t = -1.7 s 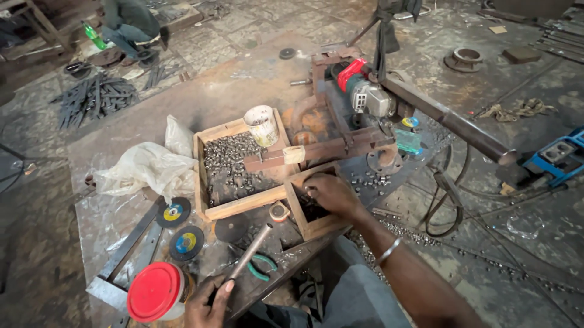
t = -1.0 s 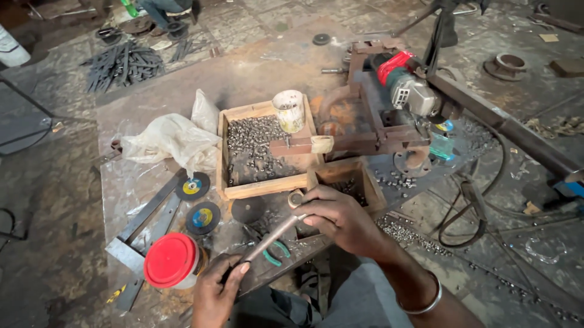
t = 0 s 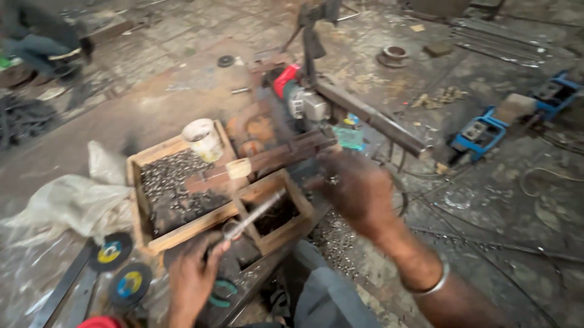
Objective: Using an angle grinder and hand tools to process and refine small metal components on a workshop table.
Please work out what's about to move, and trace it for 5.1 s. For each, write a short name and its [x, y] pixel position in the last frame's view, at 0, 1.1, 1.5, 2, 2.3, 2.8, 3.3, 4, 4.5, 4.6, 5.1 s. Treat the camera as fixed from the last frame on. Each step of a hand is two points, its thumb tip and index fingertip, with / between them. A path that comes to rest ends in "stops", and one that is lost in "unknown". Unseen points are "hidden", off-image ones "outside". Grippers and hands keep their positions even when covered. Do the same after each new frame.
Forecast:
long steel tube: [228, 237] [249, 163] [250, 160] [246, 164] [247, 162] [254, 163] [251, 165] [248, 162] stops
red angle grinder with lever handle: [304, 100] [305, 98] [305, 98] [301, 100] [300, 99] [301, 100] [297, 102] [301, 102] [301, 111] stops
left hand: [225, 243]/[219, 234] [272, 158]/[270, 149] [275, 155]/[271, 150] [270, 159]/[269, 155] [276, 156]/[272, 152] [273, 157]/[265, 152] [266, 159]/[263, 153] [271, 158]/[268, 153] [280, 154]/[266, 158] [280, 153]/[267, 157] [279, 154]/[267, 153]
right hand: [312, 181]/[322, 170] [365, 77]/[391, 77] [360, 84]/[385, 81] [357, 88]/[384, 86] [352, 88]/[380, 85] [366, 91]/[388, 78] [364, 106]/[389, 100] [351, 106]/[379, 104] [351, 167]/[358, 132] [356, 170]/[360, 133] [369, 177]/[360, 135]

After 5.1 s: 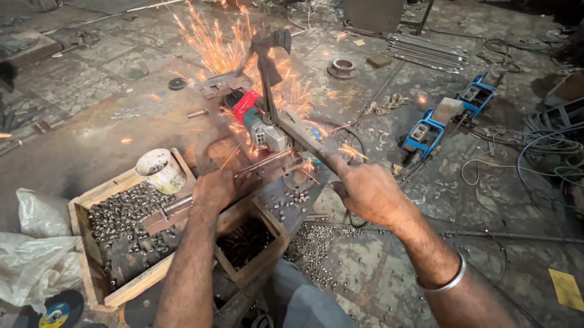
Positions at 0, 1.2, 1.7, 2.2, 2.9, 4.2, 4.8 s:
long steel tube: [217, 185] [217, 189] [215, 189] [215, 189] [222, 184] outside outside
green-handled pliers: hidden hidden hidden hidden hidden outside [175, 309]
red angle grinder with lever handle: [266, 132] [263, 131] [264, 131] [264, 133] [266, 112] [267, 120] [267, 120]
left hand: [248, 175]/[236, 175] [246, 174]/[236, 163] [237, 175]/[237, 172] [236, 175]/[231, 175] [241, 178]/[234, 172] outside outside
right hand: [341, 189]/[327, 150] [331, 190]/[325, 156] [333, 192]/[325, 158] [333, 194]/[323, 160] [336, 44]/[356, 32] outside/[173, 317] [174, 322]/[181, 312]

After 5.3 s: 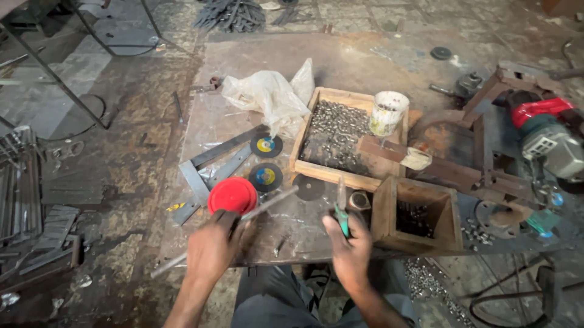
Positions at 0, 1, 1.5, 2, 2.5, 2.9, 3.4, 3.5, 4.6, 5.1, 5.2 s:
long steel tube: [226, 230] [254, 180] [253, 187] [256, 193] [252, 198] [252, 197] [266, 161] [282, 149] [278, 145] [267, 152] [260, 156]
green-handled pliers: [341, 211] [345, 194] [356, 202] [368, 212] [374, 220] [373, 216] [436, 211] [373, 173] [356, 175] [351, 200] [349, 203]
left hand: [247, 224]/[238, 216] [268, 183]/[259, 173] [266, 191]/[260, 180] [266, 198]/[261, 188] [263, 203]/[259, 192] [258, 201]/[256, 193] [283, 168]/[274, 164] [297, 155]/[296, 149] [293, 149]/[290, 150] [283, 151]/[274, 143] [279, 154]/[270, 150]
right hand: [323, 221]/[325, 217] [328, 222]/[319, 196] [335, 226]/[324, 202] [345, 235]/[333, 215] [360, 243]/[341, 220] [353, 237]/[344, 228] [362, 203]/[365, 192] [338, 191]/[339, 189] [338, 191]/[338, 186] [333, 216]/[329, 210] [331, 217]/[326, 208]

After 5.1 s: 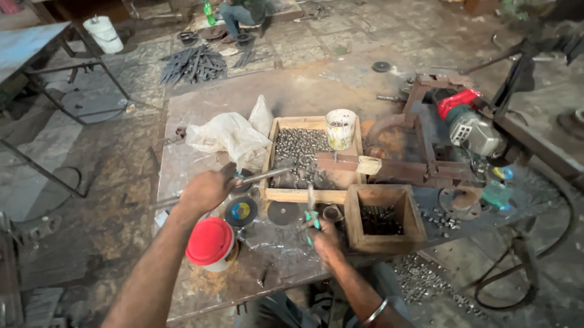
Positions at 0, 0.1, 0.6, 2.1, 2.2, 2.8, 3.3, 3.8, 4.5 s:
long steel tube: [226, 186] [220, 192] [221, 198] [151, 297] [153, 302] [160, 298] [162, 298] [164, 299] [162, 277]
green-handled pliers: [311, 213] [309, 217] [300, 205] [265, 234] [258, 231] [261, 234] stops
left hand: [240, 182]/[232, 176] [237, 185]/[229, 183] [237, 194]/[229, 196] [156, 281]/[149, 282] [161, 281]/[151, 281] [167, 283]/[157, 286] stops
right hand: [308, 233]/[303, 228] [306, 234]/[300, 227] [301, 229]/[291, 216] [268, 245]/[275, 240] [253, 230]/[260, 222] [229, 200]/[227, 195] [233, 198]/[223, 192] [223, 206]/[221, 198] [277, 208]/[283, 209]

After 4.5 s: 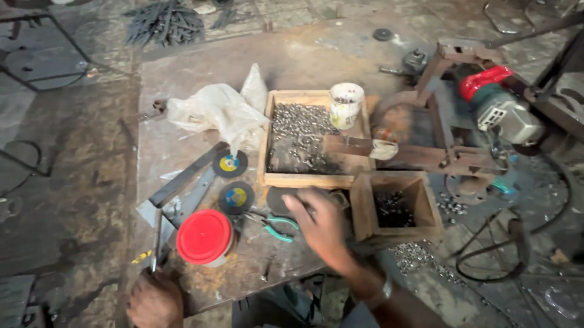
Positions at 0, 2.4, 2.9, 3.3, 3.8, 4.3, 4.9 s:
long steel tube: [153, 266] hidden hidden hidden [224, 266] [311, 247] [315, 249]
green-handled pliers: [272, 224] [424, 228] [478, 204] [332, 271] [303, 245] stops
right hand: [292, 201]/[299, 202] [442, 237]/[421, 231] [485, 206]/[477, 204] [336, 286]/[331, 278] [348, 227]/[346, 217] [378, 210]/[368, 200] [383, 217]/[380, 211]

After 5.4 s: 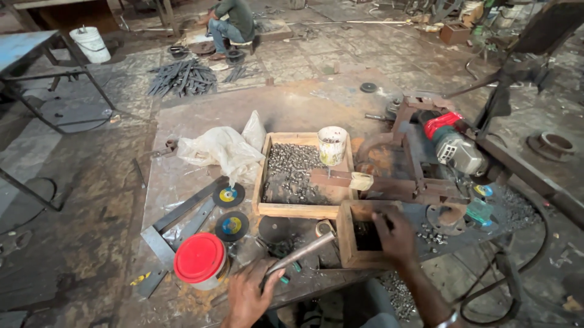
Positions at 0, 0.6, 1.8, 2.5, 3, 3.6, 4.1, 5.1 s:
long steel tube: [276, 268] [270, 283] [285, 284] [304, 253] [375, 190] [377, 184] [377, 186] [373, 184]
red angle grinder with lever handle: [457, 149] [457, 149] [457, 149] [457, 149] [470, 156] [470, 148] [473, 151] [449, 164]
small metal piece: hidden [345, 247] [358, 262] [382, 233] hidden hidden hidden hidden
left hand: [281, 270]/[276, 263] [274, 285]/[268, 274] [288, 288]/[282, 275] [312, 254]/[309, 239] [390, 196]/[389, 185] [395, 191]/[396, 186] [396, 192]/[399, 188] [407, 192]/[394, 187]
right hand: [375, 215]/[378, 209] [356, 243]/[351, 240] [365, 267]/[358, 256] [536, 304]/[547, 301] outside outside outside [542, 268]/[537, 216]

